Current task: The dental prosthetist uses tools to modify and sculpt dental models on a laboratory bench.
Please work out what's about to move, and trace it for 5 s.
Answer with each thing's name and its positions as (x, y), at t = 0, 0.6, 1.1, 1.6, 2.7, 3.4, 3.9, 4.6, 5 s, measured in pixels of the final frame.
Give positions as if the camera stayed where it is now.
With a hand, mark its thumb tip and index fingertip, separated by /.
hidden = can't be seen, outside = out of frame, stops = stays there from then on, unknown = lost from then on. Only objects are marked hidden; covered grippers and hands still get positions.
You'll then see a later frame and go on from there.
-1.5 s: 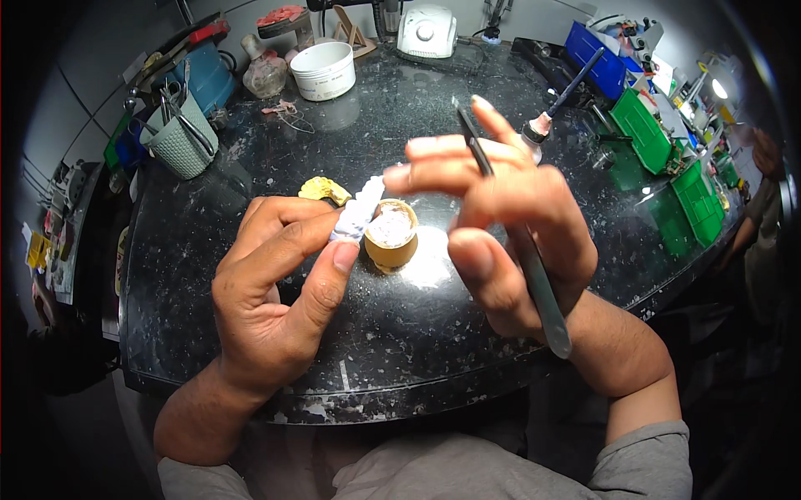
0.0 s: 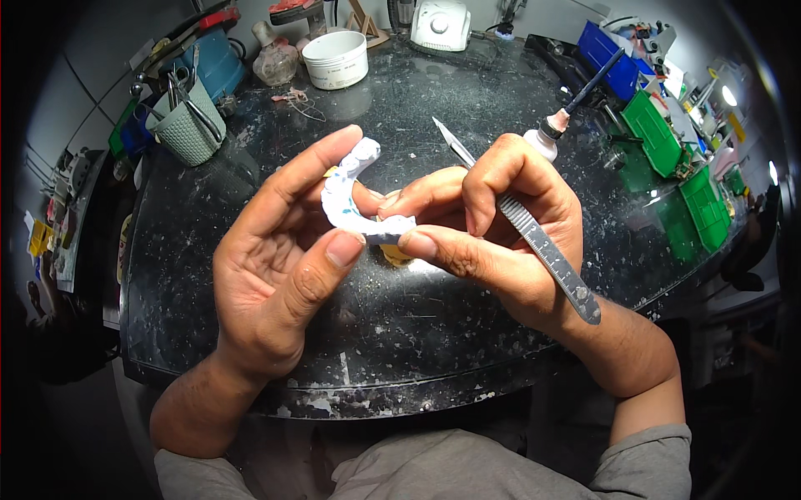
pale blue dental arch model: (340, 200) (311, 207) (313, 209) (306, 158) (359, 202) (338, 212) (346, 220) stops
steel scalpel: (523, 222) (534, 185) (504, 172) (499, 140) (478, 152) (488, 241) (475, 277) (472, 277) (467, 275)
left hand: (351, 247)/(341, 138) (273, 215)/(336, 150) (268, 221)/(342, 149) (253, 172)/(315, 133) (336, 191)/(365, 175) (305, 236)/(327, 172) (315, 259)/(333, 171) (322, 265)/(329, 173) (326, 266)/(332, 173)
right hand: (424, 241)/(482, 213) (517, 129)/(492, 103) (455, 154)/(438, 127) (461, 134)/(438, 171) (436, 161)/(430, 190) (440, 256)/(466, 197) (430, 268)/(440, 254) (441, 266)/(446, 257) (434, 261)/(445, 252)

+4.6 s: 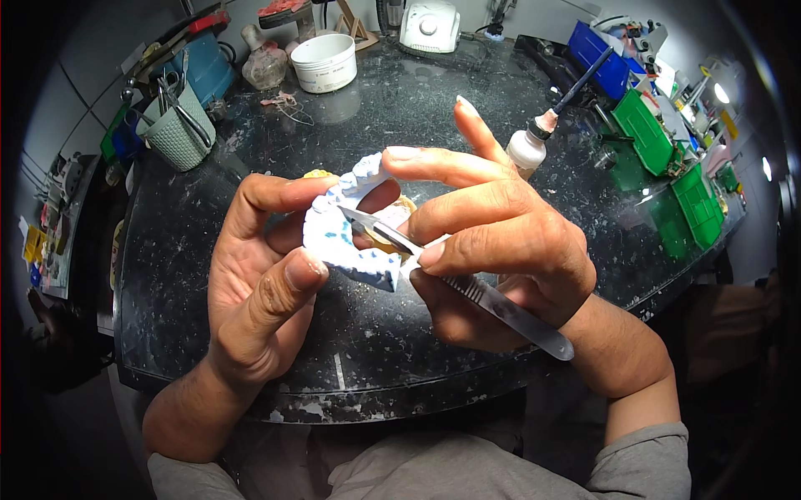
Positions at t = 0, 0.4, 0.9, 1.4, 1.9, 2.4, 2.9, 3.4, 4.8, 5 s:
left hand: (307, 270)/(314, 178) (310, 272)/(317, 178) (323, 278)/(314, 181) (325, 278)/(315, 182) (315, 271)/(317, 182) (308, 271)/(314, 185) (304, 263)/(318, 182) (283, 250)/(332, 181) (300, 263)/(330, 180) (306, 264)/(327, 181)

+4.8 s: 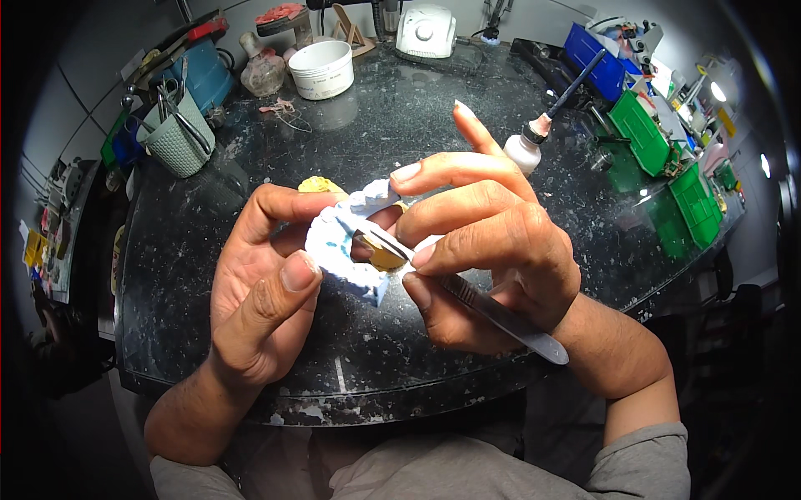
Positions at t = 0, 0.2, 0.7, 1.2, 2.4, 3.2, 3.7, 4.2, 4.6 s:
pale blue dental arch model: (329, 237) (329, 237) (325, 237) (326, 237) (348, 236) (347, 236) (348, 239) (347, 238) (335, 220)
steel scalpel: (452, 285) (452, 285) (452, 286) (460, 286) (464, 287) (464, 283) (476, 273) (474, 276) (465, 281)
left hand: (297, 269)/(327, 187) (303, 270)/(323, 188) (297, 268)/(324, 189) (294, 270)/(323, 187) (344, 282)/(330, 173) stops
right hand: (419, 270)/(427, 260) (420, 268)/(426, 259) (429, 273)/(429, 262) (429, 271)/(433, 262) (434, 276)/(441, 263) (433, 275)/(441, 264) (428, 274)/(435, 250) (429, 271)/(426, 257) (435, 266)/(424, 265)

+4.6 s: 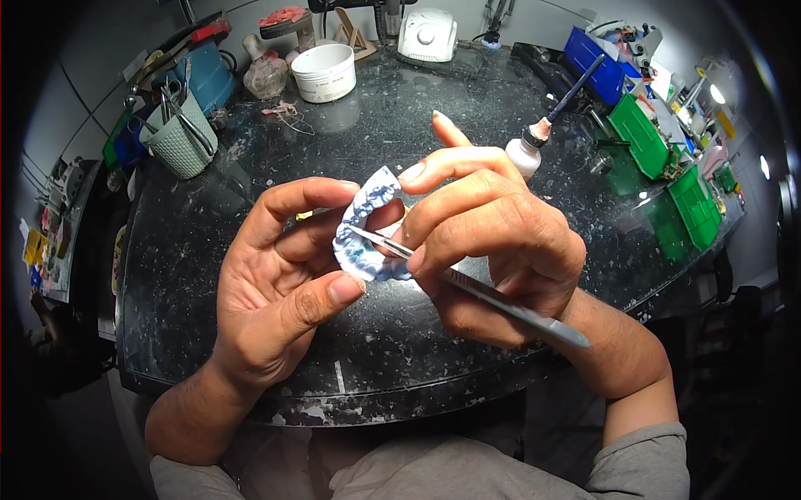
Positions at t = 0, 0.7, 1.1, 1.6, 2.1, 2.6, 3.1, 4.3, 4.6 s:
pale blue dental arch model: (338, 223) (319, 194) (317, 185) (321, 189) (320, 190) (321, 194) (343, 226) (346, 233) (343, 236)
steel scalpel: (466, 282) (491, 160) (470, 165) (464, 172) (464, 172) (474, 169) (459, 252) (465, 263) (462, 264)
right hand: (436, 268)/(426, 267) (449, 177)/(426, 157) (420, 177)/(416, 198) (411, 188)/(410, 197) (415, 185)/(409, 189) (426, 170)/(416, 193) (419, 259)/(426, 237) (436, 268)/(432, 248) (435, 271)/(431, 244)

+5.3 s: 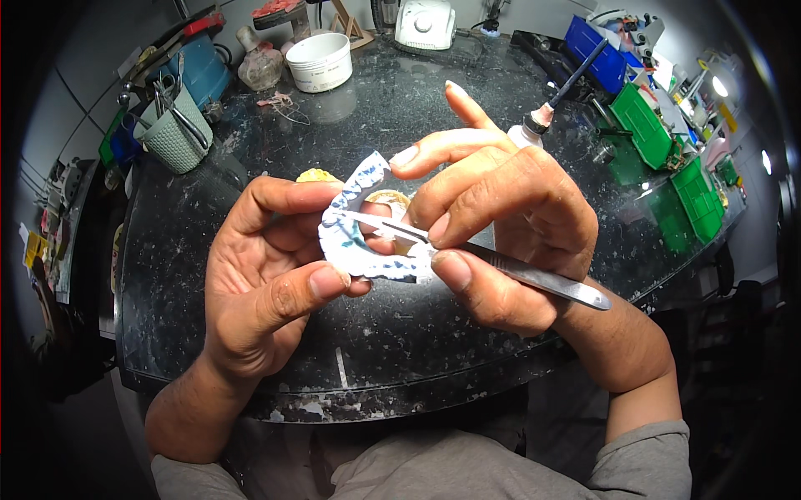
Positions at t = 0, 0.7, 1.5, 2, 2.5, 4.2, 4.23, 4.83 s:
pale blue dental arch model: (339, 229) (339, 236) (335, 238) (332, 237) (326, 240) (327, 233) (330, 232) (342, 231)
steel scalpel: (473, 252) (473, 264) (469, 267) (475, 269) (476, 272) (468, 257) (468, 257) (468, 264)
left hand: (322, 273)/(323, 182) (306, 281)/(325, 200) (309, 280)/(320, 199) (290, 274)/(320, 201) (283, 265)/(319, 198) (300, 277)/(316, 194) (305, 279)/(317, 194) (336, 286)/(318, 195)
right hand: (447, 261)/(445, 234) (446, 269)/(444, 247) (439, 263)/(443, 248) (442, 261)/(447, 250) (448, 266)/(451, 254) (436, 265)/(448, 242) (432, 263)/(447, 240) (432, 264)/(439, 240)

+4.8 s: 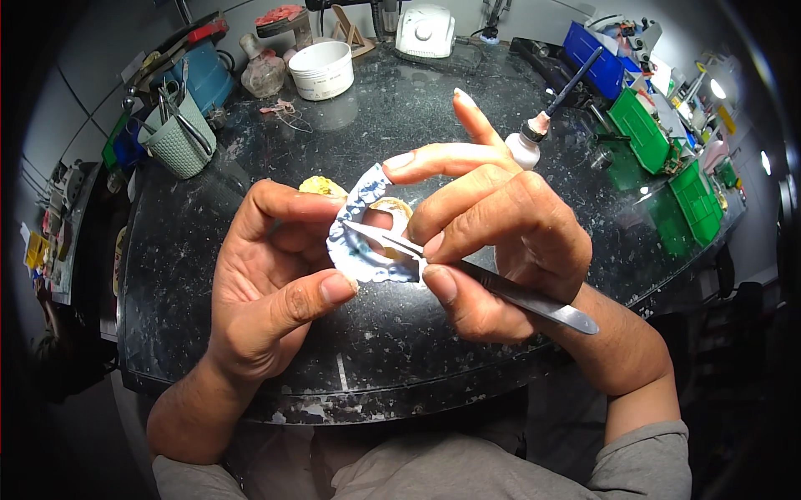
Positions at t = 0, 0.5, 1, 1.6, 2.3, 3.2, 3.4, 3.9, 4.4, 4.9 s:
pale blue dental arch model: (347, 237) (348, 239) (353, 239) (352, 238) (350, 237) (352, 235) (342, 234) (325, 215) (335, 222) (339, 243)
steel scalpel: (468, 269) (468, 270) (474, 273) (471, 285) (469, 284) (473, 281) (475, 276) (465, 268) (472, 287) (456, 296)
left hand: (341, 290)/(324, 202) (345, 292)/(321, 209) (349, 290)/(326, 209) (354, 293)/(323, 209) (354, 292)/(320, 211) (356, 290)/(322, 208) (349, 287)/(316, 183) (346, 247)/(313, 150) (353, 255)/(309, 146) (366, 286)/(318, 150)
right hand: (433, 269)/(440, 247) (434, 276)/(444, 253) (437, 274)/(445, 259) (438, 284)/(446, 271) (433, 276)/(434, 271) (439, 271)/(446, 255) (432, 276)/(448, 246) (415, 261)/(429, 236) (435, 272)/(436, 256) (416, 268)/(420, 269)

